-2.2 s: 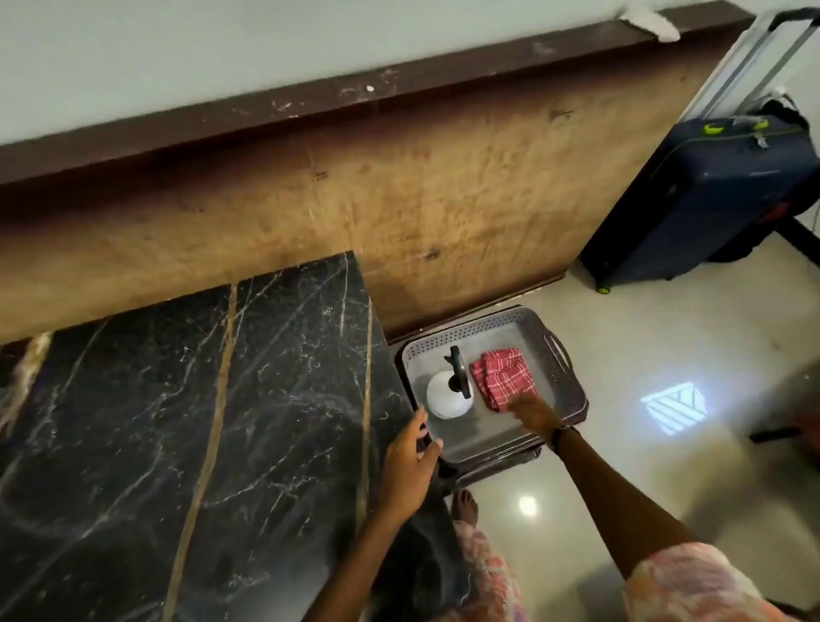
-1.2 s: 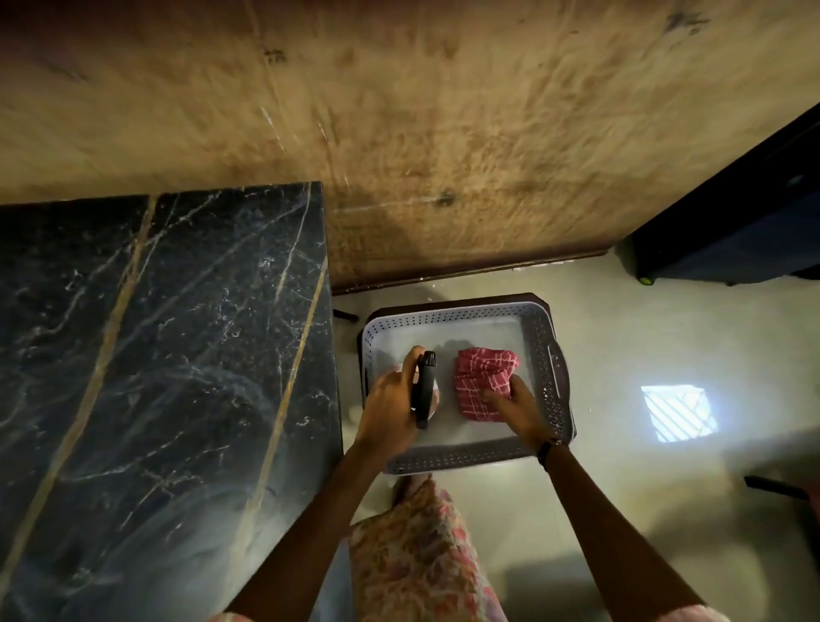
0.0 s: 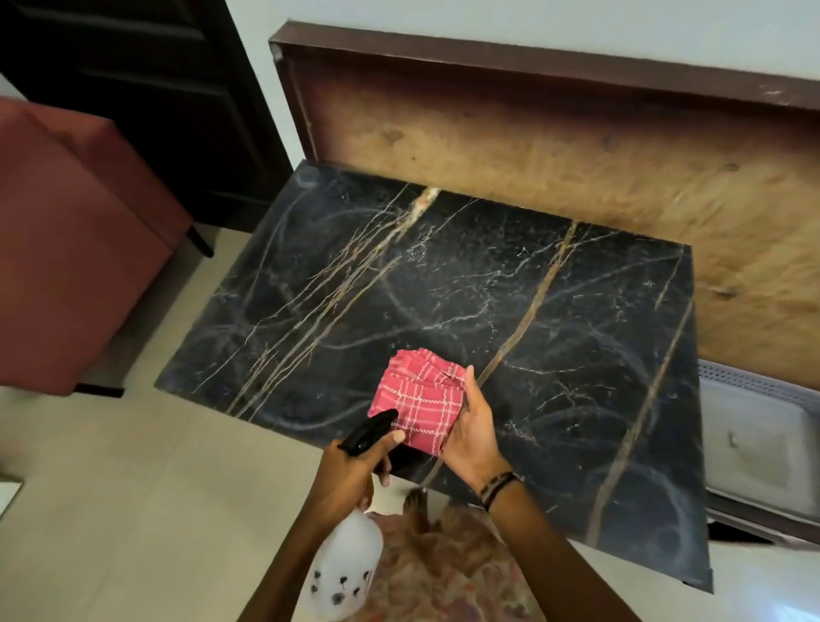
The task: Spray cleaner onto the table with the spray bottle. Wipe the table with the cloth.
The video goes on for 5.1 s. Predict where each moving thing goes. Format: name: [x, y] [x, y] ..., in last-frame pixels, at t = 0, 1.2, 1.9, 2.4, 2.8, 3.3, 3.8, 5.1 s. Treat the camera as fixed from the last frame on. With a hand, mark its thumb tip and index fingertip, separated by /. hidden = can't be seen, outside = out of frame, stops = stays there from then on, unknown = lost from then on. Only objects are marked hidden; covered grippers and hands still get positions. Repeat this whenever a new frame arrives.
white spray bottle with black trigger: [347, 545] [264, 471] [117, 432] [104, 434] [100, 434] [102, 421] [95, 426] [124, 395]
red checked cloth: [418, 399] [361, 355] [255, 320] [233, 370] [252, 394] [232, 371] [215, 324] [229, 308]
left hand: [400, 432]/[394, 462] [320, 362]/[317, 393] [138, 332]/[166, 346] [103, 335]/[115, 317] [97, 330]/[116, 323] [99, 323]/[117, 308] [96, 325]/[111, 309] [126, 297]/[140, 286]
right hand: [467, 368]/[424, 374] [400, 320]/[359, 330] [237, 313]/[253, 304] [224, 395]/[232, 374] [236, 430]/[238, 396] [213, 406]/[215, 379] [195, 354]/[199, 329] [207, 336]/[213, 315]

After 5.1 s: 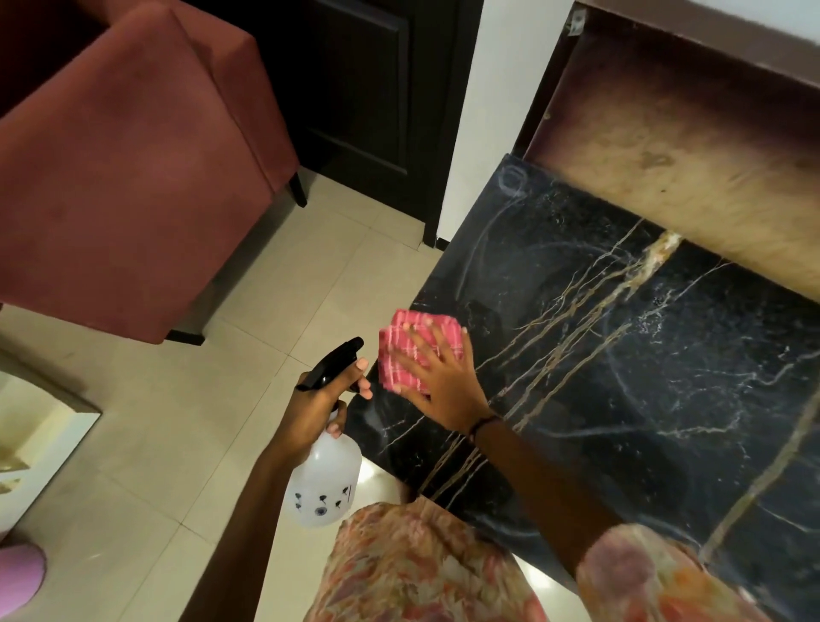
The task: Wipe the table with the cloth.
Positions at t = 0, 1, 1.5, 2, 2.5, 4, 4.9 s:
white spray bottle with black trigger: [325, 464] [376, 374] [386, 347] [414, 320] [433, 291] [474, 263] [502, 291]
red checked cloth: [420, 350] [499, 303] [494, 317] [466, 277] [486, 222] [609, 228] [626, 225]
left hand: [363, 361]/[363, 334] [418, 288]/[426, 280] [425, 262]/[426, 249] [454, 241]/[453, 253] [472, 216]/[473, 228] [521, 193]/[513, 223] [549, 225]/[543, 248]
right hand: [401, 387]/[400, 354] [477, 332]/[480, 301] [473, 347]/[470, 317] [444, 304]/[444, 278] [461, 239]/[463, 222] [581, 243]/[591, 223] [594, 232]/[608, 212]

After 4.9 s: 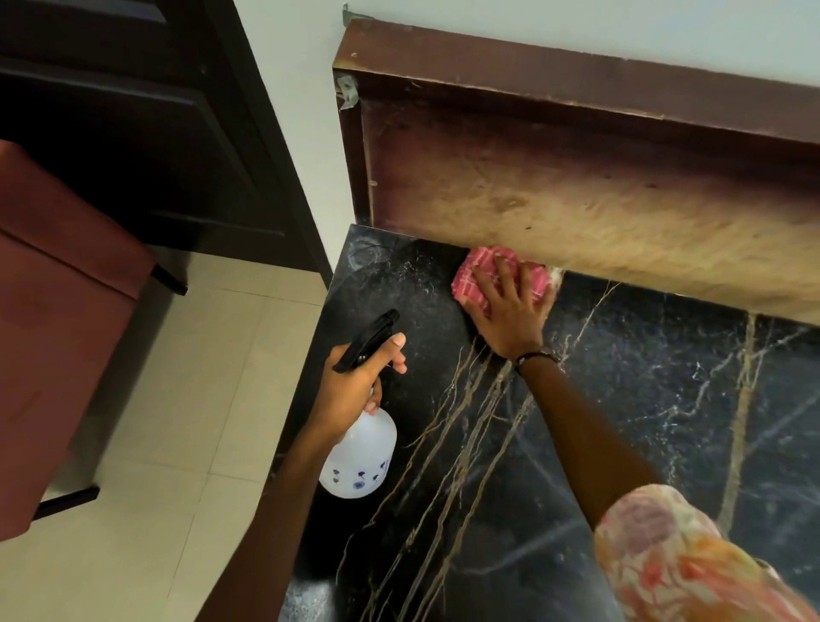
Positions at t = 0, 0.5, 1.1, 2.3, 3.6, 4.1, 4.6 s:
white spray bottle with black trigger: [359, 441] [363, 461] [373, 479] outside outside outside outside
red checked cloth: [500, 280] [556, 288] [543, 346] [528, 451] [478, 603] outside outside
left hand: [395, 338]/[401, 359] [402, 393]/[405, 382] [402, 418]/[411, 397] [365, 574]/[381, 579] outside outside outside
right hand: [466, 298]/[478, 266] [519, 300]/[538, 268] [504, 367]/[518, 328] [488, 483]/[499, 435] outside/[445, 581] outside outside

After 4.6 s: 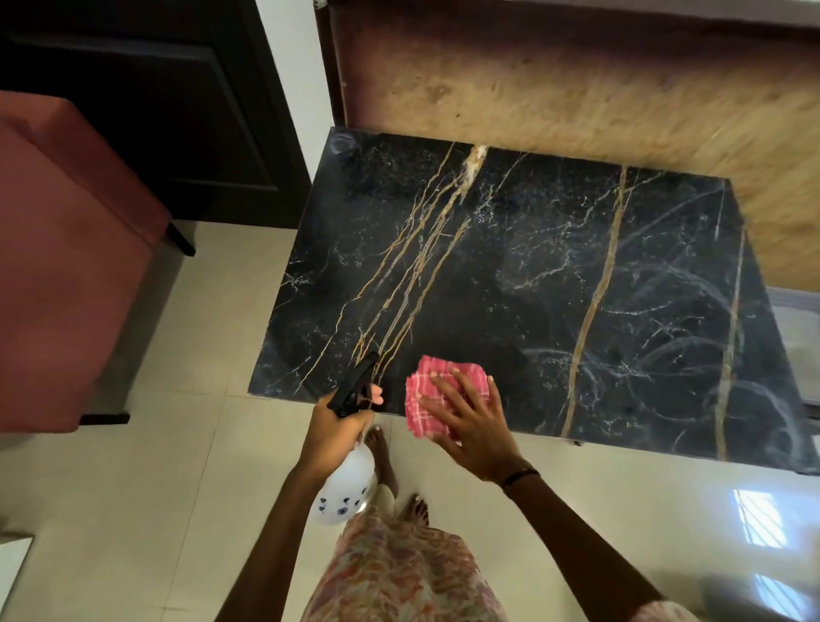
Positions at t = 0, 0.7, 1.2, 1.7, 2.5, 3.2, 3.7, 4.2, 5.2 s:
white spray bottle with black trigger: [346, 471] [406, 452] [434, 398] [447, 345] [463, 283] [463, 257] [459, 234] [460, 229] [464, 219]
red checked cloth: [446, 395] [547, 414] [525, 379] [526, 292] [491, 272] [506, 240] [500, 184] [525, 157] [483, 192]
left hand: [370, 412]/[375, 408] [435, 397]/[448, 381] [460, 356]/[478, 341] [468, 309]/[484, 297] [477, 250]/[486, 242] [476, 228]/[488, 217] [475, 202]/[487, 194] [475, 200]/[488, 187] [479, 195]/[484, 186]
right hand: [429, 432]/[424, 396] [530, 445]/[526, 409] [512, 409]/[504, 378] [506, 310]/[505, 298] [482, 298]/[473, 273] [496, 263]/[488, 237] [483, 204]/[481, 193] [504, 168]/[507, 156] [478, 212]/[468, 201]

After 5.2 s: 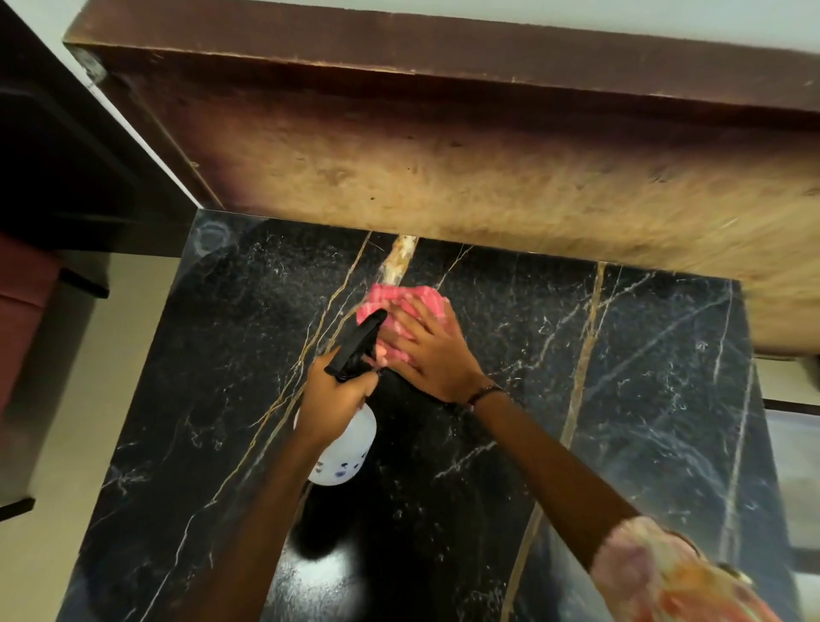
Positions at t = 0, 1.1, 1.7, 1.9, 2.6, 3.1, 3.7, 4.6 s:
white spray bottle with black trigger: [341, 437] [479, 453] [488, 483] [491, 503] [516, 589] outside outside outside
red checked cloth: [402, 321] [538, 269] [565, 287] [529, 369] [553, 453] [539, 494] [553, 605] outside
left hand: [375, 376]/[375, 379] [498, 393]/[518, 373] [510, 420]/[523, 400] [507, 439]/[524, 428] [527, 508]/[558, 511] [525, 584]/[530, 575] outside outside
right hand: [393, 356]/[384, 330] [515, 295]/[512, 264] [541, 314]/[534, 285] [514, 409]/[502, 374] [541, 494]/[526, 454] [527, 540]/[513, 499] outside/[529, 620] outside

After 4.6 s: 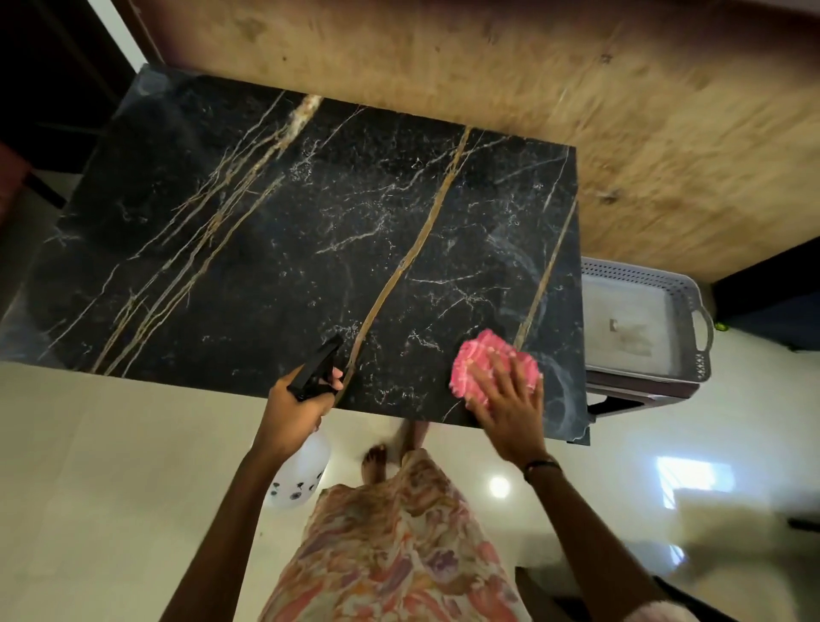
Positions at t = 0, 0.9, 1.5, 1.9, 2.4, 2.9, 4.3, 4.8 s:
white spray bottle with black trigger: [299, 462] [396, 385] [455, 305] [464, 266] [473, 219] [468, 205] stops
red checked cloth: [493, 368] [550, 295] [539, 237] [551, 235] [536, 212] [518, 152] [567, 141] [566, 140]
left hand: [335, 389]/[342, 376] [421, 334]/[436, 315] [476, 267]/[489, 254] [483, 230]/[497, 216] [497, 187]/[509, 173] [488, 176]/[505, 158] [476, 176]/[488, 160] [475, 175]/[486, 161]
right hand: [473, 397]/[478, 365] [521, 313]/[529, 291] [517, 258]/[520, 235] [535, 257]/[533, 233] [522, 234]/[519, 212] [496, 169]/[498, 152] [553, 150]/[571, 138] [558, 148]/[573, 137]

